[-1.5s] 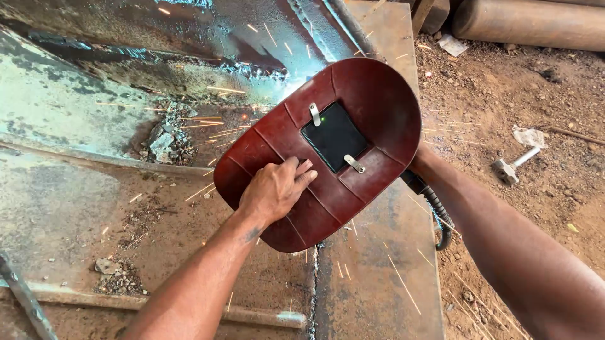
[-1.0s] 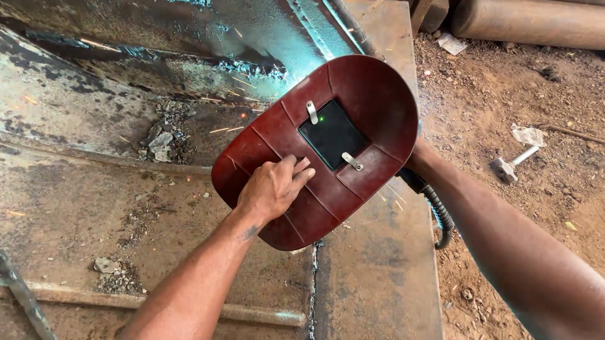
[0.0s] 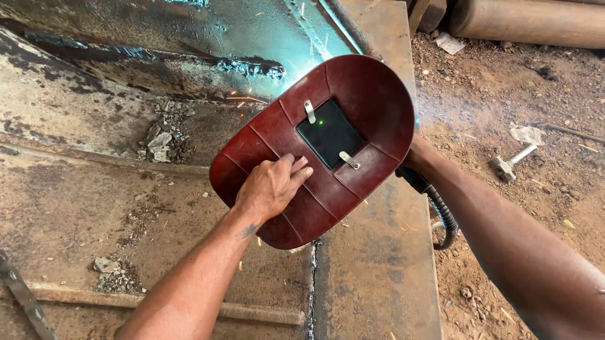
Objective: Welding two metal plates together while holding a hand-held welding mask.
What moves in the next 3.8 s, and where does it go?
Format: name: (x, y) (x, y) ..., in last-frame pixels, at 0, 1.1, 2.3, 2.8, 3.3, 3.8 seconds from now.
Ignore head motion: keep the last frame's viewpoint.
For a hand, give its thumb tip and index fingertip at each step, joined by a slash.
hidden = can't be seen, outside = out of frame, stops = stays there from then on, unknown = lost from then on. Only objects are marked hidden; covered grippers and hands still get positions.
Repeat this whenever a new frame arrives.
right hand: (389, 215)/(385, 212) (407, 206)/(402, 205) (410, 203)/(406, 201) (409, 204)/(405, 203) (410, 208)/(406, 206) (411, 209)/(407, 208)

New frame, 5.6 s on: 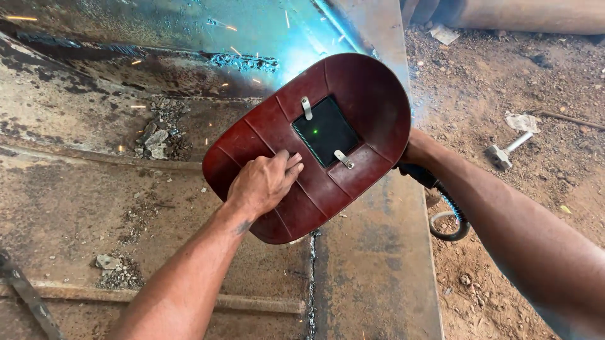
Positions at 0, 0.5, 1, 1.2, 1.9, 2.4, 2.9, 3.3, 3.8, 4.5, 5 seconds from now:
red hand-held welding mask: (308, 148) (307, 147) (309, 148) (309, 147) (305, 149) (304, 149) (304, 151) (305, 151) (303, 150) (223, 105) (195, 111)
blue-handled welding torch: (411, 172) (411, 170) (414, 172) (412, 171) (410, 172) (411, 173) (411, 175) (411, 175) (410, 175) (395, 142) (393, 142)
left hand: (299, 166)/(284, 174) (298, 164)/(282, 173) (300, 164)/(284, 172) (299, 164)/(284, 172) (296, 164)/(279, 172) (294, 165)/(278, 173) (295, 164)/(279, 171) (295, 164)/(279, 173) (294, 165)/(277, 171) (231, 129)/(224, 142) (209, 135)/(194, 148)
right hand: (412, 205)/(407, 205) (412, 207)/(407, 206) (411, 197)/(406, 197) (405, 188)/(401, 189) (375, 150)/(373, 153) (374, 153)/(372, 155) (374, 152)/(372, 154) (373, 151)/(369, 152) (373, 154)/(373, 157) (386, 136)/(379, 137) (384, 133)/(380, 138)

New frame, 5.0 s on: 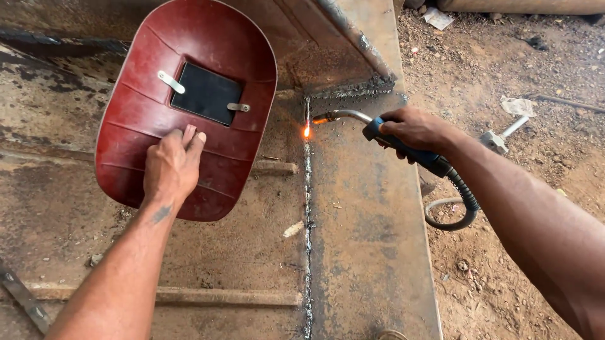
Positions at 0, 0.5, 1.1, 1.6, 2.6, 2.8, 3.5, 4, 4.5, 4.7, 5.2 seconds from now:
red hand-held welding mask: (188, 111) (198, 112) (215, 113) (258, 120) (294, 135) (294, 135) (295, 135) (294, 137) (296, 135) (295, 135) (259, 113)
blue-handled welding torch: (391, 137) (386, 128) (374, 125) (372, 129) (408, 154) (410, 154) (412, 153) (412, 155) (410, 154) (408, 154) (383, 130)
left hand: (203, 135)/(189, 149) (210, 136)/(199, 149) (224, 136)/(212, 148) (256, 142)/(245, 156) (283, 154)/(269, 163) (284, 153)/(269, 162) (284, 154)/(268, 165) (285, 154)/(267, 162) (285, 154)/(270, 162) (285, 155)/(268, 162) (245, 142)/(245, 133)
right hand: (382, 128)/(378, 133) (377, 119)/(371, 119) (366, 112)/(363, 110) (361, 114)/(359, 113) (383, 140)/(381, 136) (395, 149)/(392, 145) (405, 150)/(401, 146) (407, 158)/(402, 153) (386, 137)/(380, 131) (371, 123)/(366, 117) (374, 119)/(368, 113)

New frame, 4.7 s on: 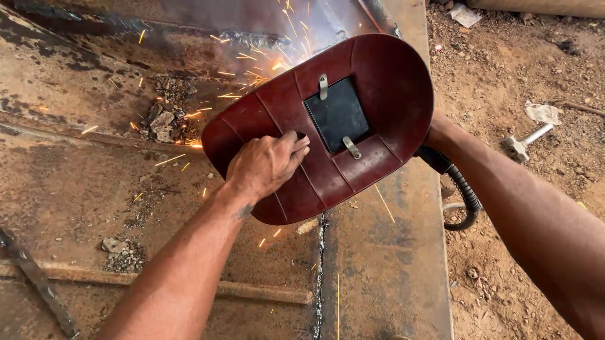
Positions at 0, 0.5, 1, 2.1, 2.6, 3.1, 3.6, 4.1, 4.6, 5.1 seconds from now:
red hand-held welding mask: (320, 128) (286, 103) (207, 92) (265, 104) (310, 131) stops
blue-handled welding torch: (428, 156) (405, 129) (408, 129) (395, 131) (427, 157) stops
left hand: (308, 147)/(290, 153) (269, 132)/(269, 123) (216, 118)/(206, 134) (263, 130)/(251, 137) (298, 152)/(279, 161) (299, 152)/(280, 160) (299, 154)/(281, 163) (301, 152)/(280, 159) stops
right hand: (394, 121)/(389, 115) (398, 117)/(391, 111) (406, 116)/(398, 115) (390, 118)/(384, 118) (387, 125)/(389, 132) (389, 132)/(385, 129) (388, 133)/(383, 128) (391, 133)/(388, 132) (390, 129)/(387, 128) (393, 131)/(391, 135)

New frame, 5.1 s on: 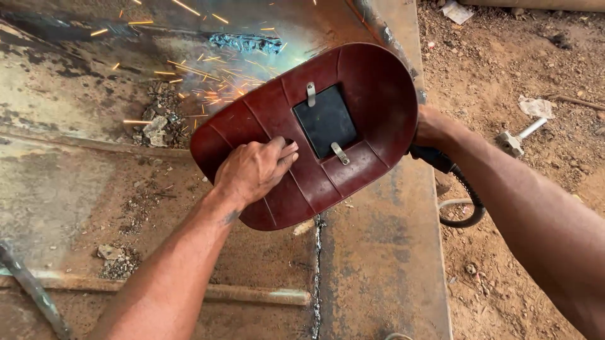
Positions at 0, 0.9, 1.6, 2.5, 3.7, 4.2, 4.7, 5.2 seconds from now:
red hand-held welding mask: (306, 135) (179, 90) (294, 124) (250, 131) (210, 117) (216, 122) (209, 119) (205, 115)
blue-handled welding torch: (425, 155) (427, 168) (405, 185) (413, 169) (408, 181) stops
left hand: (297, 155)/(279, 159) (197, 119)/(213, 154) (286, 150)/(274, 173) (254, 140)/(234, 165) (219, 122)/(209, 158) (226, 128)/(203, 160) (222, 126)/(207, 159) (218, 126)/(204, 158)
right hand: (388, 128)/(386, 133) (415, 157)/(417, 173) (391, 165)/(394, 188) (398, 151)/(406, 170) (393, 162)/(403, 187) stops

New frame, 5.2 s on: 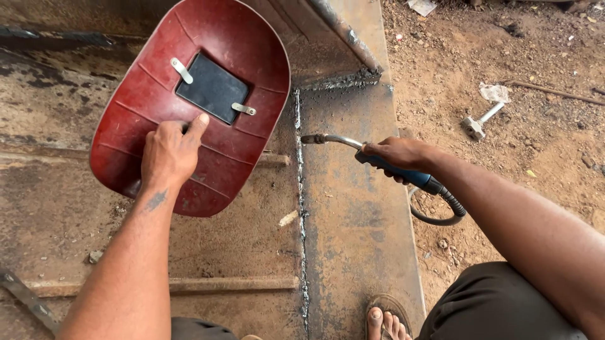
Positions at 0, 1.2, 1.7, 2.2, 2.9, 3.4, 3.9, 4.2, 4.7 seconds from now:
red hand-held welding mask: (192, 107) (184, 121) (199, 121) (203, 122) (207, 121) (213, 118) (220, 116) (235, 119) (278, 128)
blue-handled welding torch: (378, 161) (371, 173) (375, 173) (374, 172) (376, 169) (369, 144) (362, 142) (361, 141) (374, 158)
left hand: (204, 115)/(192, 147) (200, 126)/(191, 152) (210, 123)/(197, 147) (214, 124)/(201, 146) (215, 124)/(202, 146) (221, 117)/(214, 147) (227, 119)/(223, 150) (238, 122)/(237, 153) (277, 130)/(265, 157)
right hand: (365, 146)/(376, 168) (354, 161)/(360, 177) (362, 160)/(370, 177) (360, 158)/(367, 176) (363, 155)/(364, 173) (356, 127)/(357, 143) (353, 121)/(358, 144) (352, 122)/(358, 146) (353, 131)/(354, 145)

